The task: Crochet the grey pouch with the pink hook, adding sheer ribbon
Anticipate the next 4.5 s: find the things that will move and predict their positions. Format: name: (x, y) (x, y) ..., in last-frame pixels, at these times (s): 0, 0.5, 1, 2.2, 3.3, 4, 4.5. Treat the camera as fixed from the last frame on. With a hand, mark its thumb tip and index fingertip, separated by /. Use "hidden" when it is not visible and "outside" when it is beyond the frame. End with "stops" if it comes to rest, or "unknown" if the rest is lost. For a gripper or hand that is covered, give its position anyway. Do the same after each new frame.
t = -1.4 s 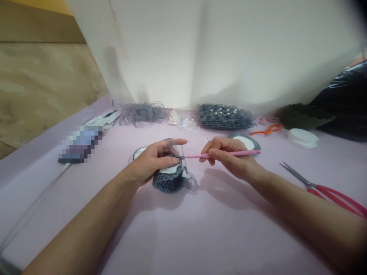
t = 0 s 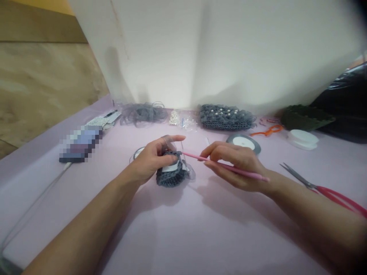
grey crocheted pouch with white strip: (171, 172) (172, 172) (174, 174) (174, 184) (177, 185) (178, 187) (180, 187)
pink crochet hook: (224, 166) (220, 158) (210, 153) (214, 154) (212, 155) (215, 156) (212, 159)
sheer grey ribbon strand: (169, 141) (169, 141) (169, 141) (174, 147) (177, 148) (178, 149) (181, 150)
left hand: (179, 158)/(184, 138) (180, 158)/(183, 138) (183, 160)/(184, 135) (182, 165)/(192, 144) (185, 167)/(194, 145) (185, 167)/(194, 146) (188, 169)/(198, 149)
right hand: (208, 166)/(211, 171) (206, 153)/(210, 165) (206, 147)/(213, 157) (208, 147)/(215, 167) (207, 146)/(215, 166) (209, 151)/(215, 169) (207, 153)/(213, 172)

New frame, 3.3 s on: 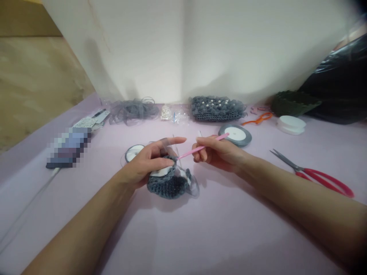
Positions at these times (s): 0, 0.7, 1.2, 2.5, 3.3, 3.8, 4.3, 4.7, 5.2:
grey crocheted pouch with white strip: (168, 181) (169, 183) (171, 183) (167, 164) stops
pink crochet hook: (202, 147) (205, 149) (202, 152) (216, 151) (207, 164) (215, 166) (211, 167) (209, 152) (205, 143)
sheer grey ribbon strand: (166, 144) (167, 145) (170, 145) (155, 137) (151, 134) (152, 134) (148, 133) (148, 134) (151, 133)
left hand: (175, 162)/(184, 139) (175, 163)/(184, 140) (178, 164)/(188, 143) (173, 150)/(171, 144) (171, 147)/(167, 139) (171, 148)/(169, 127) (172, 151)/(155, 114) (172, 152)/(154, 114) (167, 148)/(162, 122)
right hand: (196, 138)/(206, 158) (198, 144)/(205, 162) (196, 146)/(203, 165) (201, 148)/(201, 161) (193, 157)/(193, 161) (199, 158)/(197, 166) (197, 160)/(195, 167) (195, 143)/(194, 164) (197, 136)/(199, 157)

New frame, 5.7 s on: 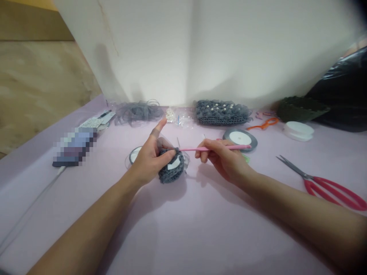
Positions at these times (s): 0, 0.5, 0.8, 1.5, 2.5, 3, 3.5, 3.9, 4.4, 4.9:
grey crocheted pouch with white strip: (171, 167) (172, 168) (173, 168) (174, 167) (174, 165) (175, 165) (175, 166) (176, 166) (175, 172) (173, 181)
pink crochet hook: (213, 148) (212, 149) (208, 148) (207, 149) (206, 152) (209, 153) (210, 154) (210, 154) (203, 154) (213, 151)
sheer grey ribbon strand: (156, 134) (156, 135) (159, 134) (161, 134) (161, 135) (160, 135) (161, 135) (161, 134) (162, 136) (165, 139)
left hand: (177, 151)/(164, 120) (179, 154)/(164, 121) (177, 155)/(167, 123) (177, 153)/(169, 125) (176, 148)/(171, 131) (173, 146)/(171, 131) (176, 148)/(171, 131) (177, 148)/(172, 130) (183, 156)/(170, 127) (182, 162)/(172, 131)
right hand: (203, 141)/(204, 161) (203, 141)/(205, 162) (203, 139)/(206, 160) (200, 142)/(200, 161) (197, 147)/(196, 150) (198, 144)/(200, 151) (197, 144)/(198, 154) (196, 145)/(194, 154) (196, 146)/(192, 156) (201, 149)/(199, 160)

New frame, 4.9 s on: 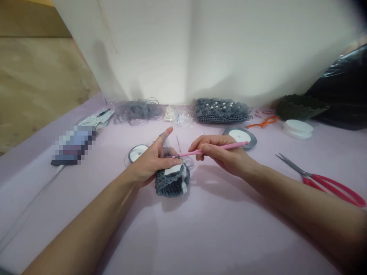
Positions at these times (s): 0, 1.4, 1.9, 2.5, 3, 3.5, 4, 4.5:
grey crocheted pouch with white strip: (173, 180) (176, 180) (170, 197) (177, 172) (177, 163) (187, 148) (184, 160) (181, 164)
pink crochet hook: (212, 149) (206, 150) (216, 153) (200, 152) (206, 144) (224, 128) (218, 139) (215, 138)
sheer grey ribbon strand: (164, 137) (165, 138) (174, 150) (162, 137) (164, 140) (139, 141) (170, 139) (159, 139)
left hand: (182, 160)/(171, 129) (185, 161)/(174, 129) (183, 174)/(187, 144) (185, 160)/(170, 129) (165, 139)/(160, 122) (123, 120)/(124, 131) (170, 140)/(179, 132) (146, 121)/(172, 125)
right hand: (201, 147)/(199, 158) (200, 145)/(197, 158) (204, 156)/(202, 164) (194, 144)/(188, 154) (196, 136)/(194, 143) (212, 119)/(211, 129) (204, 130)/(202, 140) (204, 130)/(202, 141)

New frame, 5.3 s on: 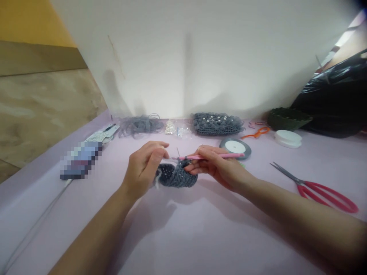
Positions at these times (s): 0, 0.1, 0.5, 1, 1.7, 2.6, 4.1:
grey crocheted pouch with white strip: (178, 173) (181, 169) (181, 171) (180, 180) (179, 188) (182, 183) (186, 186)
pink crochet hook: (208, 157) (210, 153) (211, 156) (206, 162) (208, 175) (210, 175) (199, 179)
sheer grey ribbon strand: (167, 157) (169, 153) (165, 147) (168, 150) (170, 154) stops
left hand: (162, 150)/(172, 160) (165, 152)/(169, 167) (173, 153)/(173, 144) (183, 162)/(177, 143) (185, 170)/(181, 148) (185, 162)/(176, 146) (190, 167)/(176, 146)
right hand: (196, 149)/(193, 160) (200, 144)/(196, 154) (198, 146)/(194, 156) (195, 152)/(191, 164) (195, 167)/(200, 176) (197, 168)/(199, 174) (189, 172)/(196, 175)

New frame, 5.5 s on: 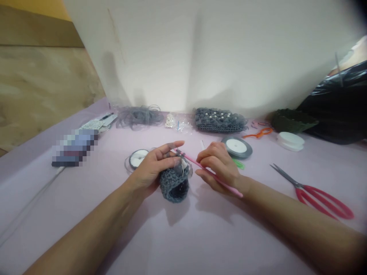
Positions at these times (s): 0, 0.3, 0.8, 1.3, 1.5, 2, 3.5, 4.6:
grey crocheted pouch with white strip: (174, 183) (171, 181) (166, 175) (162, 175) (173, 180) (173, 175) (162, 174) (181, 183)
pink crochet hook: (207, 172) (205, 171) (204, 171) (205, 174) (204, 176) (205, 173) (209, 162) (207, 172)
left hand: (183, 160)/(184, 143) (181, 158)/(182, 142) (176, 159)/(178, 144) (175, 160)/(179, 145) (183, 164)/(184, 145) (181, 158)/(180, 144) (173, 160)/(178, 148) (187, 162)/(185, 145)
right hand: (197, 172)/(201, 172) (194, 170)/(200, 171) (194, 169)/(199, 171) (194, 169)/(198, 173) (194, 170)/(198, 174) (194, 165)/(199, 170) (195, 157)/(195, 166) (196, 167)/(201, 171)

